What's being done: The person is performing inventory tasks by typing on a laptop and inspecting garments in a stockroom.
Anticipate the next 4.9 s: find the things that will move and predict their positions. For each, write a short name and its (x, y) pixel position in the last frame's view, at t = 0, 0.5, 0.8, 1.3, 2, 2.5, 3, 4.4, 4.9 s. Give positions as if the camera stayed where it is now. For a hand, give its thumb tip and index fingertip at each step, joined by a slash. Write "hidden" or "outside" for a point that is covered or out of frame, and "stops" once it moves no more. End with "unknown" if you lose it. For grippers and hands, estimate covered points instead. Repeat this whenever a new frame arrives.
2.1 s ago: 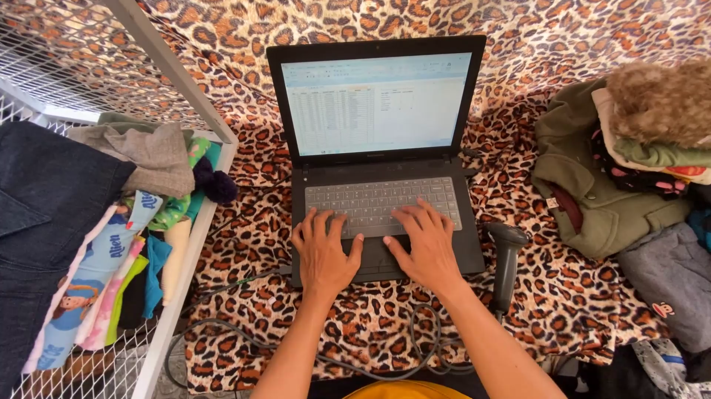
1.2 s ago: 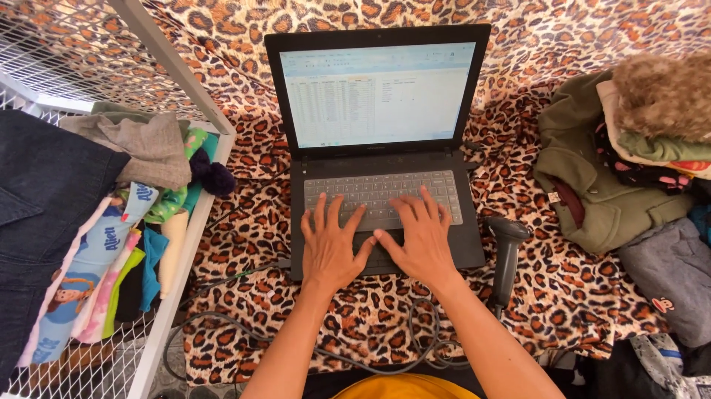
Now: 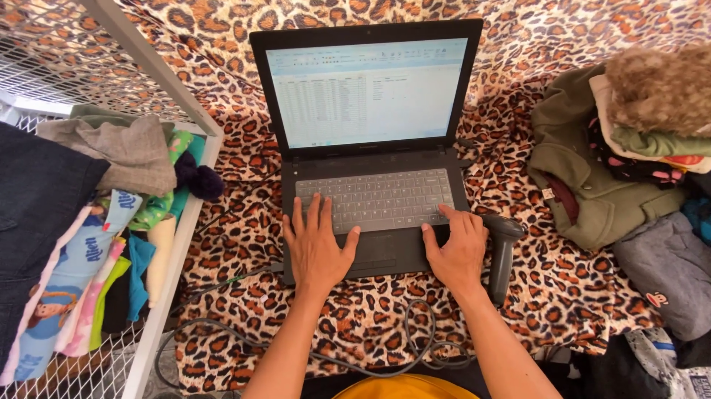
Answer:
left hand: (358, 229)/(329, 203) (357, 230)/(329, 203) (358, 230)/(327, 202) (370, 233)/(328, 195) (370, 233)/(328, 196) (359, 233)/(337, 217) stops
right hand: (429, 225)/(441, 208) (427, 225)/(437, 210) (427, 223)/(436, 214) (426, 225)/(435, 216) (424, 223)/(433, 222) (426, 222)/(434, 221) (369, 246)/(376, 220) (423, 227)/(434, 222) (419, 228)/(434, 214)

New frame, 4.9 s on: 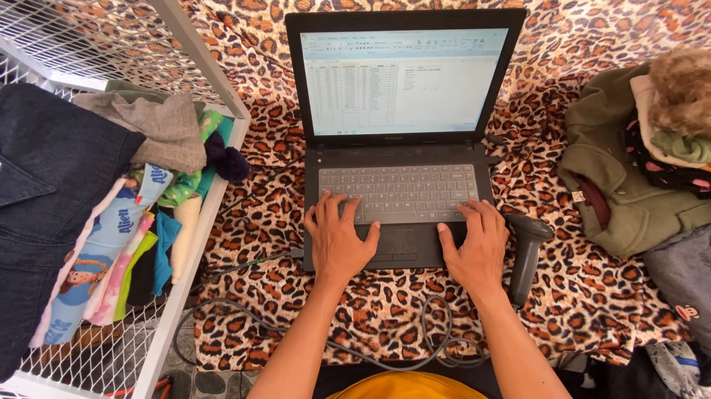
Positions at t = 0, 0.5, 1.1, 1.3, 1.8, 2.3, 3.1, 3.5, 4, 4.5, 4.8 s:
left hand: (374, 224)/(357, 204) (378, 226)/(364, 205) (395, 228)/(360, 193) (383, 223)/(354, 202) stops
right hand: (443, 223)/(460, 210) (441, 224)/(457, 210) (440, 225)/(455, 210) (441, 224)/(455, 210) (443, 225)/(460, 213) (439, 224)/(459, 205) (399, 209)/(416, 186) (435, 225)/(455, 200) (437, 224)/(461, 199) (446, 225)/(469, 212) (448, 222)/(460, 218)

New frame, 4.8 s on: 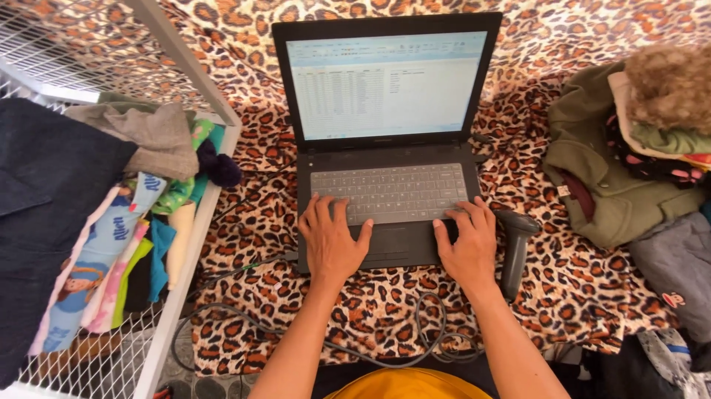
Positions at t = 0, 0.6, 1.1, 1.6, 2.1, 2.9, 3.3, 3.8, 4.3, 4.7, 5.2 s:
left hand: (369, 222)/(346, 205) (368, 222)/(345, 204) (375, 221)/(346, 191) (362, 223)/(349, 203) stops
right hand: (437, 220)/(449, 216) (433, 221)/(449, 204) (372, 214)/(384, 193) (395, 205)/(411, 179) (428, 208)/(440, 188) (436, 216)/(448, 210) stops

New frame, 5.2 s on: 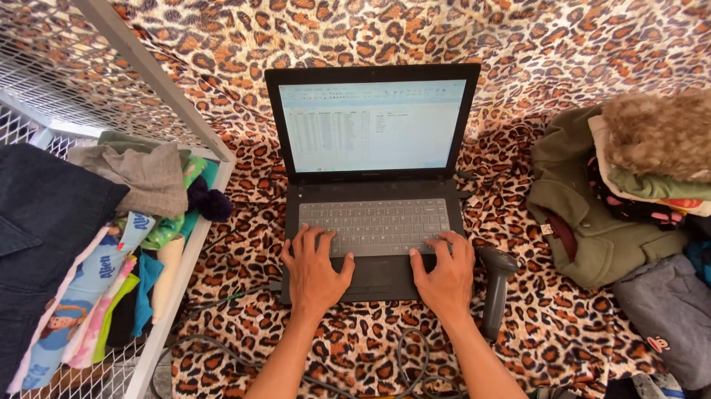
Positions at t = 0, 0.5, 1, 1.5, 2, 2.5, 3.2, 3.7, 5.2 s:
left hand: (347, 255)/(334, 236) (352, 252)/(336, 236) (354, 248)/(337, 236) (359, 250)/(339, 241) (359, 252)/(337, 236) (361, 253)/(338, 237) (367, 254)/(350, 233) (372, 258)/(357, 227) (370, 260)/(350, 233)
right hand: (416, 248)/(428, 245) (416, 246)/(430, 238) (417, 246)/(429, 236) (414, 245)/(430, 235) (415, 247)/(431, 233) (411, 249)/(426, 235) (405, 252)/(415, 235) (382, 262)/(390, 233) (381, 268)/(391, 234)

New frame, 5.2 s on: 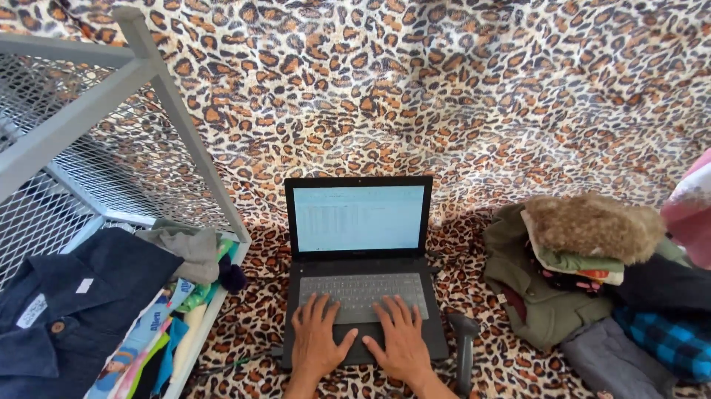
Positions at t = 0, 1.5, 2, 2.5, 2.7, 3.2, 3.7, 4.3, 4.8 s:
brown faux fur vest: (592, 227) (592, 227) (592, 227) (591, 221) (597, 244) (398, 332) (379, 348) (372, 348) (376, 362)
left hand: (355, 327)/(339, 305) (351, 329)/(335, 308) (513, 311)/(514, 295) (571, 249)/(585, 204) (565, 257)/(590, 239) (396, 314)/(350, 276) (347, 341)/(317, 328) (353, 353)/(321, 328) (345, 349)/(329, 322)
right hand: (364, 333)/(373, 306) (372, 326)/(380, 299) (522, 314)/(527, 304) (578, 261)/(584, 254) (640, 288)/(595, 266) (409, 356)/(406, 320) (406, 346)/(411, 329) (411, 350)/(436, 327) (406, 360)/(417, 337)

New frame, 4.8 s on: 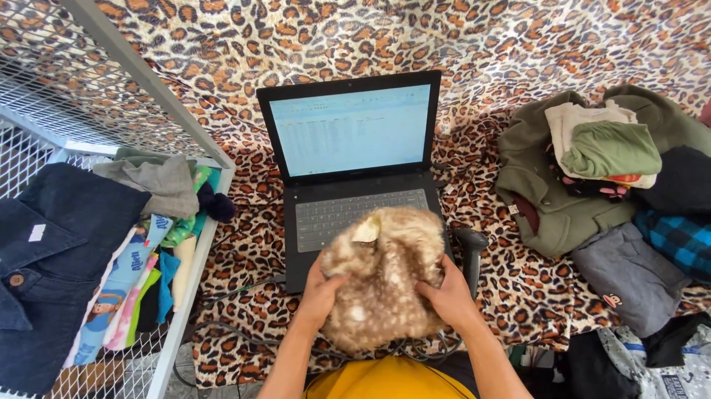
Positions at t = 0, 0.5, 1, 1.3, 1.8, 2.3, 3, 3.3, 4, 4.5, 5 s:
brown faux fur vest: (382, 279) (366, 269) (352, 274) (354, 274) (360, 272) (336, 259) (358, 259) (388, 247) (379, 254) (375, 247) (376, 249)
left hand: (349, 271)/(331, 245) (343, 235)/(314, 220) (344, 298)/(304, 253) (338, 275)/(290, 236) (355, 275)/(322, 234) (406, 316)/(386, 214) (303, 258)/(301, 243) (338, 262)/(340, 232) (332, 336)/(331, 288) (325, 286)/(327, 281) (340, 284)/(331, 271)
right hand: (412, 277)/(424, 254) (397, 272)/(397, 252) (385, 298)/(388, 264) (406, 275)/(419, 240) (357, 285)/(385, 241) (364, 274)/(359, 244) (382, 273)/(413, 231) (451, 231)/(460, 218) (448, 258)/(461, 230) (425, 268)/(426, 265) (399, 276)/(403, 261)

